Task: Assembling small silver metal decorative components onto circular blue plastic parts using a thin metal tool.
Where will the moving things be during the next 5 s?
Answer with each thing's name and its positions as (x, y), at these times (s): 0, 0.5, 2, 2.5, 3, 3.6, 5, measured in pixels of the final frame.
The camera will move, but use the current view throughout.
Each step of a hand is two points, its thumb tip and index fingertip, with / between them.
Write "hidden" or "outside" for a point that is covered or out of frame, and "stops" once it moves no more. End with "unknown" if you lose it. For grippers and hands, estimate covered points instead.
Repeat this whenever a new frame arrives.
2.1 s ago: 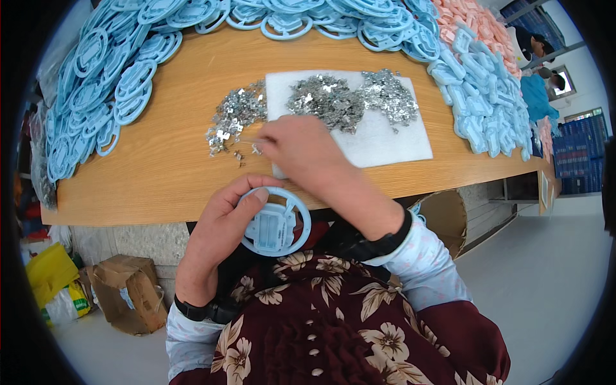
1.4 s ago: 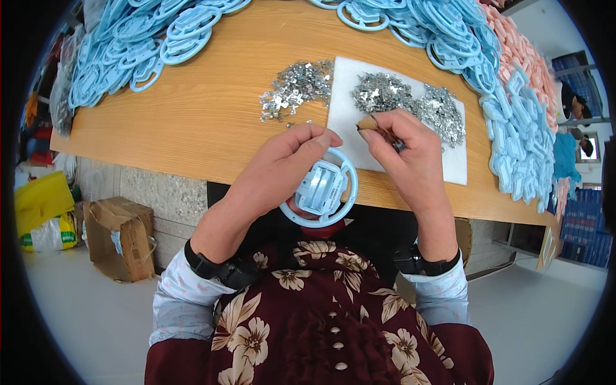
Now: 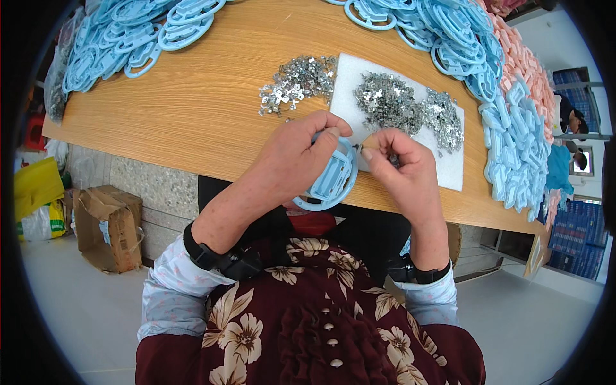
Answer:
light blue plastic steering wheel part: (322, 173) (322, 175) (350, 183) (323, 173) (369, 181) (341, 170) (360, 184)
thin metal screwdriver: (393, 157) (337, 171) (412, 149) (382, 153) (412, 189) (446, 165) (405, 153)
left hand: (335, 134)/(342, 138) (328, 131)/(338, 134) (329, 154)/(350, 143) (335, 155)/(359, 169) (350, 167)/(352, 132) (340, 136)/(353, 131) (377, 167)/(373, 161)
right hand: (363, 157)/(367, 151) (352, 178)/(351, 161) (393, 147)/(371, 163) (347, 168)/(344, 155) (383, 197)/(377, 179) (435, 156)/(437, 154) (386, 173)/(391, 172)

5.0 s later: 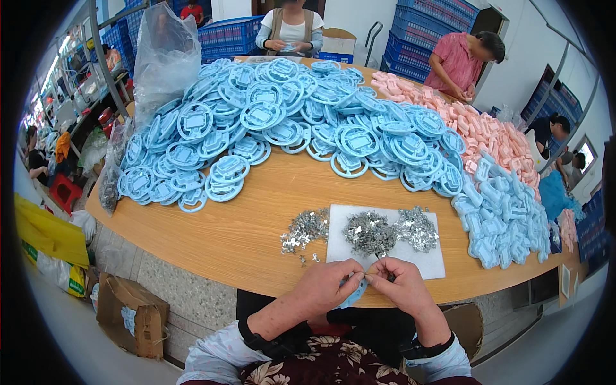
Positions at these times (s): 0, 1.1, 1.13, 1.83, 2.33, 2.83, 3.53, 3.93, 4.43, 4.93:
light blue plastic steering wheel part: (351, 290) (347, 278) (347, 278) (351, 279) (332, 290) (321, 307) (320, 308) (319, 310) (322, 301) (330, 290)
thin metal screwdriver: (380, 264) (393, 267) (391, 267) (390, 261) (402, 253) (372, 255) (349, 254) (324, 251) (350, 269) (377, 270)
small silver metal clip: hidden (371, 273) (369, 273) (372, 274) (387, 262) (354, 263) (336, 259) hidden hidden hidden
small silver metal clip: (316, 256) (316, 256) (316, 256) (316, 256) (316, 256) (316, 256) (316, 256) (315, 256) (324, 264) (350, 270)
left hand: (361, 277)/(359, 274) (341, 261)/(348, 256) (341, 260)/(348, 255) (351, 268)/(356, 255) (333, 282)/(340, 269) (324, 301)/(332, 290) (324, 302)/(332, 292) (327, 298)/(333, 292) (326, 271)/(327, 275) (327, 263)/(335, 264)
right hand: (369, 280)/(373, 279) (375, 277)/(376, 274) (375, 276)/(375, 273) (377, 272)/(374, 276) (393, 264)/(395, 264) (360, 265)/(363, 262) (346, 261)/(351, 258) (327, 260)/(331, 254) (337, 273)/(342, 266) (357, 278)/(360, 274)

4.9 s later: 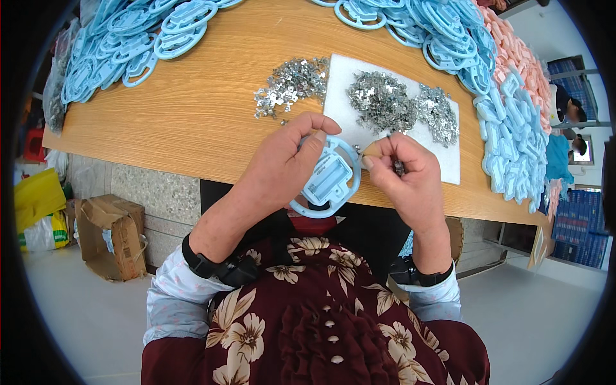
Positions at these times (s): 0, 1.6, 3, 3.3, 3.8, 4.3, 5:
thin metal screwdriver: (396, 157) (358, 157) (351, 169) (356, 172) (351, 172) stops
left hand: (322, 136)/(333, 139) (326, 155)/(330, 147) (319, 137)/(330, 136) stops
right hand: (366, 163)/(370, 159) (348, 170)/(354, 165) (366, 189)/(357, 165) (366, 192)/(358, 168) (365, 193)/(355, 166) (367, 196)/(356, 167) (372, 198)/(358, 166)

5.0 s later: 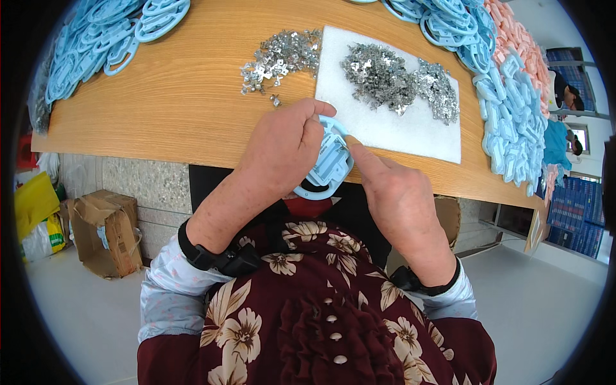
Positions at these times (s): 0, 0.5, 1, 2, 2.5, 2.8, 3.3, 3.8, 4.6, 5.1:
light blue plastic steering wheel part: (322, 159) (335, 160) (323, 147) (324, 140) (335, 158) (344, 166) (336, 152) (338, 152) (326, 127) (329, 132)
thin metal screwdriver: (346, 149) (377, 132) (384, 136) (343, 173) (409, 142) (427, 137) (361, 138) (362, 140) (383, 145) (359, 126)
left hand: (313, 115)/(324, 114) (323, 121)/(342, 114) (334, 122)/(355, 108) (330, 98)/(365, 104) (341, 130)/(382, 135) (344, 136)/(355, 121) (331, 117)/(332, 108) (338, 132)/(335, 111) (326, 100)/(354, 102) (335, 102)/(368, 104)
right hand: (371, 178)/(355, 143) (375, 145)/(360, 150) (386, 149)/(376, 132) (347, 186)/(346, 160) (408, 158)/(407, 144) (427, 145)/(415, 138) (376, 163)/(370, 142) (380, 166)/(371, 144) (389, 158)/(382, 136) (368, 151)/(364, 122)

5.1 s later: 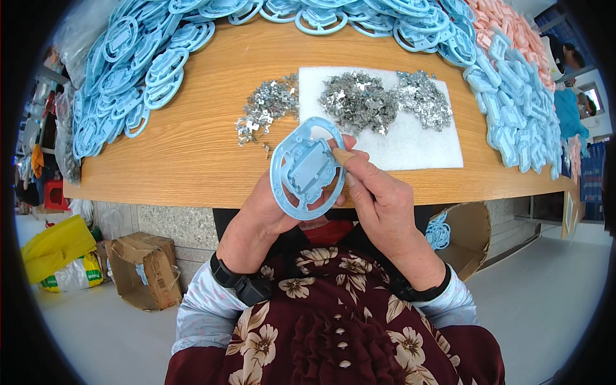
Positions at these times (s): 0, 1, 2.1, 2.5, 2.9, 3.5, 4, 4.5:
light blue plastic steering wheel part: (308, 168) (304, 179) (326, 168) stops
thin metal screwdriver: (336, 157) (337, 169) (344, 160) (333, 157) (333, 159) (332, 159) (329, 156) (325, 153)
left hand: (303, 144)/(343, 135) (326, 156)/(354, 149) (309, 145)/(313, 131) stops
right hand: (350, 178)/(339, 153) (350, 198)/(342, 171) (363, 185)/(354, 162) (342, 192)/(339, 158) (353, 177)/(339, 158) (356, 178)/(341, 160) (339, 203)/(338, 158) (339, 200)/(340, 158)

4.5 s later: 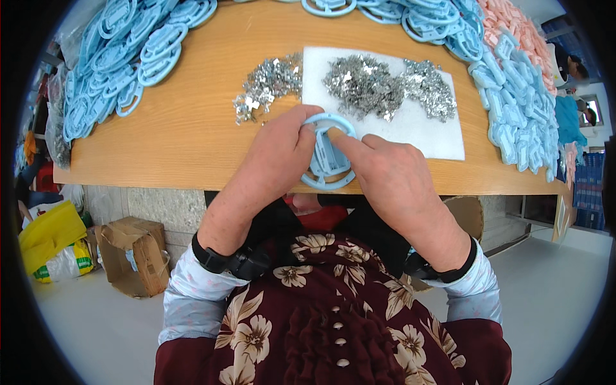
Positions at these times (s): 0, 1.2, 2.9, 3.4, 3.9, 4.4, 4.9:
light blue plastic steering wheel part: (325, 151) (357, 137) (457, 235) hidden hidden hidden hidden
thin metal screwdriver: (329, 135) (436, 140) (492, 248) (478, 198) (473, 181) (426, 139) (415, 107)
light blue plastic steering wheel part: (163, 41) (163, 41) (163, 41) (163, 41) (156, 34) (237, 35) (347, 80)
light blue plastic steering wheel part: (159, 64) (159, 64) (159, 64) (159, 64) (159, 62) (160, 61) (181, 71)
left hand: (309, 124)/(316, 114) (346, 117)/(367, 121) (336, 131)/(342, 122) (234, 42)/(215, 29) (184, 25)/(180, 8) (230, 17)/(241, 17) (291, 59)/(319, 65)
right hand: (341, 185)/(345, 141) (417, 144)/(407, 150) (487, 238)/(482, 239) (473, 189)/(473, 182) (465, 170)/(462, 161) (413, 139)/(412, 123) (377, 114)/(378, 97)

